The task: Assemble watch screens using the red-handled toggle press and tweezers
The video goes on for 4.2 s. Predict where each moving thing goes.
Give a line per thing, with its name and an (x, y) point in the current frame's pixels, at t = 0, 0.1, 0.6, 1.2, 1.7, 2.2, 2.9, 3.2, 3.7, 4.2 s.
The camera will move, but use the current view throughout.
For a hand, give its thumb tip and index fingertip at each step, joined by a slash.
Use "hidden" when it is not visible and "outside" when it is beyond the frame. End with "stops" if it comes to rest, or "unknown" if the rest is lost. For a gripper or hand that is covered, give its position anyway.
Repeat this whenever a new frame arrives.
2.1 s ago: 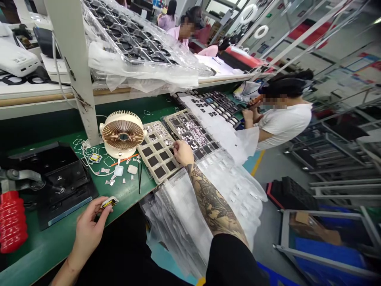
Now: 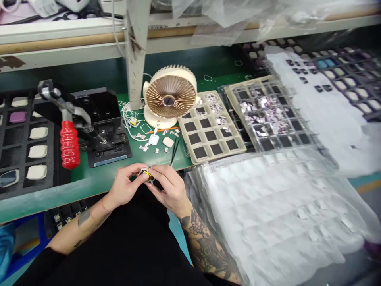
red toggle press handle: (70, 145) (70, 145) (70, 145) (70, 145) (70, 145) (70, 145) (104, 139) (68, 44) stops
silver watch body with yellow battery: (146, 174) (149, 174) (141, 165) (139, 162) (94, 169) (106, 172) (94, 170) (90, 172) (97, 158) hidden
white watch back cover: hidden hidden (331, 223) (242, 196) (100, 167) (105, 169) (94, 168) (90, 171) (97, 158) hidden
assembled watch with white back: hidden hidden hidden hidden hidden hidden hidden hidden (122, 154) (130, 160)
left hand: (148, 173)/(149, 171) (151, 176)/(151, 173) (149, 170)/(145, 156) (140, 166)/(136, 154) (95, 175)/(96, 159) (104, 174)/(107, 164) (98, 171)/(96, 164) (94, 175)/(92, 165) (100, 162)/(100, 151) (108, 159)/(113, 149)
right hand: (146, 181)/(143, 169) (149, 184)/(146, 172) (319, 221)/(318, 211) (243, 197)/(252, 188) (106, 172)/(99, 165) (108, 167)/(107, 168) (45, 155)/(17, 128) (110, 157)/(100, 149) (119, 158)/(108, 147) (128, 165)/(119, 152)

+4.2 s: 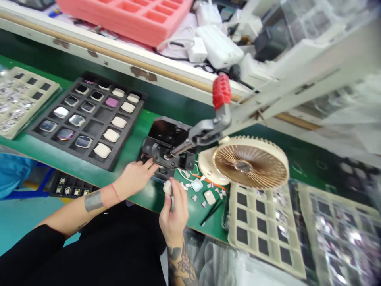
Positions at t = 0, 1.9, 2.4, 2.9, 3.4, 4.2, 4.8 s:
black tweezers: (212, 211) (211, 206) (189, 207) (191, 214) (190, 215) (200, 211) (249, 175)
assembled watch with white back: (168, 188) hidden (105, 114) stops
silver watch body with yellow battery: (83, 141) (150, 184) (156, 180) (158, 187) (158, 189) (158, 185) (161, 188)
left hand: (150, 172)/(159, 167) (142, 184)/(146, 180) (158, 180)/(157, 169) (161, 193)/(164, 177) (161, 194)/(164, 177) (165, 189)/(165, 175) (163, 188)/(163, 177)
right hand: (169, 195)/(172, 179) (212, 216)/(216, 204) (182, 205)/(181, 198) (175, 202)/(178, 198) (177, 203)/(178, 199) (191, 207)/(193, 202) (236, 173)/(230, 174)

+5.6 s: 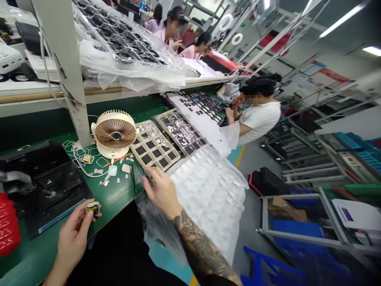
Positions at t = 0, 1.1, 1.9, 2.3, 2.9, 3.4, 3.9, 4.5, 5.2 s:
left hand: (93, 211)/(92, 199) (95, 206)/(88, 203) (97, 209)/(100, 207) (99, 209)/(102, 208) (98, 211)/(99, 204) (98, 210)/(99, 206) (98, 210)/(100, 205) stops
right hand: (146, 176)/(144, 167) (180, 143)/(182, 143) (97, 202)/(93, 204) (103, 199)/(97, 202) (149, 173)/(148, 176) (122, 177)/(123, 179) (113, 180)/(113, 179) (98, 171)/(96, 171) (107, 182)/(104, 181)

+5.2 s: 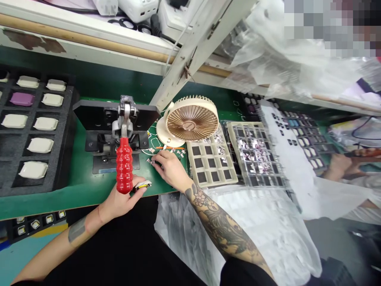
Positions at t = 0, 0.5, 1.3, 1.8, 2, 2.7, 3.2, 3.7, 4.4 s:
silver watch body with yellow battery: (143, 185) (142, 186) (143, 186) (143, 184) (144, 182) (136, 185) (140, 184) (140, 181) (140, 177)
white watch back cover: hidden hidden hidden hidden hidden hidden hidden (306, 255) (178, 195)
tiny silver watch part: hidden hidden hidden (235, 161) (195, 186) hidden hidden hidden hidden
left hand: (143, 188)/(147, 184) (143, 190)/(145, 184) (145, 191)/(146, 184) (147, 189)/(148, 184) (145, 184)/(148, 182) (138, 185)/(134, 191) (147, 188)/(145, 182) unknown
right hand: (154, 164)/(152, 162) (203, 161)/(198, 159) (223, 151)/(221, 151) (236, 160)/(232, 161) (196, 190)/(198, 183) (137, 192)/(135, 181) (165, 210)/(178, 192) (298, 254)/(297, 243) (179, 205)/(179, 199)

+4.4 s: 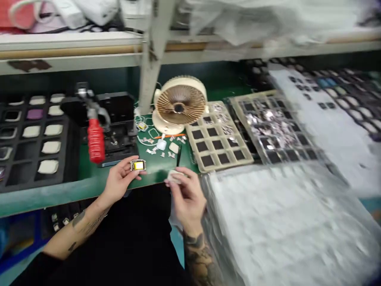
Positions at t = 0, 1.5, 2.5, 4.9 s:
red toggle press handle: (96, 141) (130, 142) (115, 141) (115, 141)
black tweezers: (179, 155) (179, 155) (179, 155) (160, 164)
silver watch body with yellow battery: hidden hidden (131, 157) (26, 153)
white watch back cover: hidden hidden (131, 157) (26, 153)
silver watch body with yellow battery: (138, 165) (105, 167) hidden hidden
white watch back cover: (174, 176) (105, 165) hidden hidden
purple watch body with yellow battery: outside outside outside (58, 173)
left hand: (141, 169)/(139, 156) (109, 170)/(106, 162) (113, 156)/(119, 150) (52, 169)/(60, 167)
right hand: (177, 186)/(175, 180) (94, 133)/(102, 113) (137, 163)/(129, 150) (159, 166)/(155, 163)

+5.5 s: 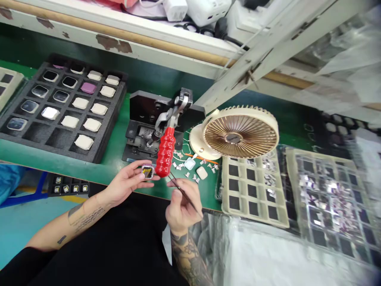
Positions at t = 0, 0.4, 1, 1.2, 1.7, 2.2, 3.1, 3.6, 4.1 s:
black tweezers: (183, 193) (155, 192) (160, 194) (154, 189) (182, 195) (175, 196) (188, 190) (193, 186) (239, 180)
left hand: (147, 174)/(151, 163) (147, 172)/(152, 163) (148, 170)/(152, 163) (148, 171)/(152, 162) (150, 172)/(151, 171) (152, 177)/(155, 175) (150, 172)/(151, 161) (144, 163)/(155, 161) (154, 172)/(153, 163)
right hand: (176, 187)/(176, 181) (148, 180)/(153, 173) (156, 179)/(157, 174) (149, 180)/(147, 175) (180, 195)/(177, 187) (167, 192)/(168, 189) (180, 189)/(182, 184) (189, 185)/(189, 181) (221, 170)/(219, 174)

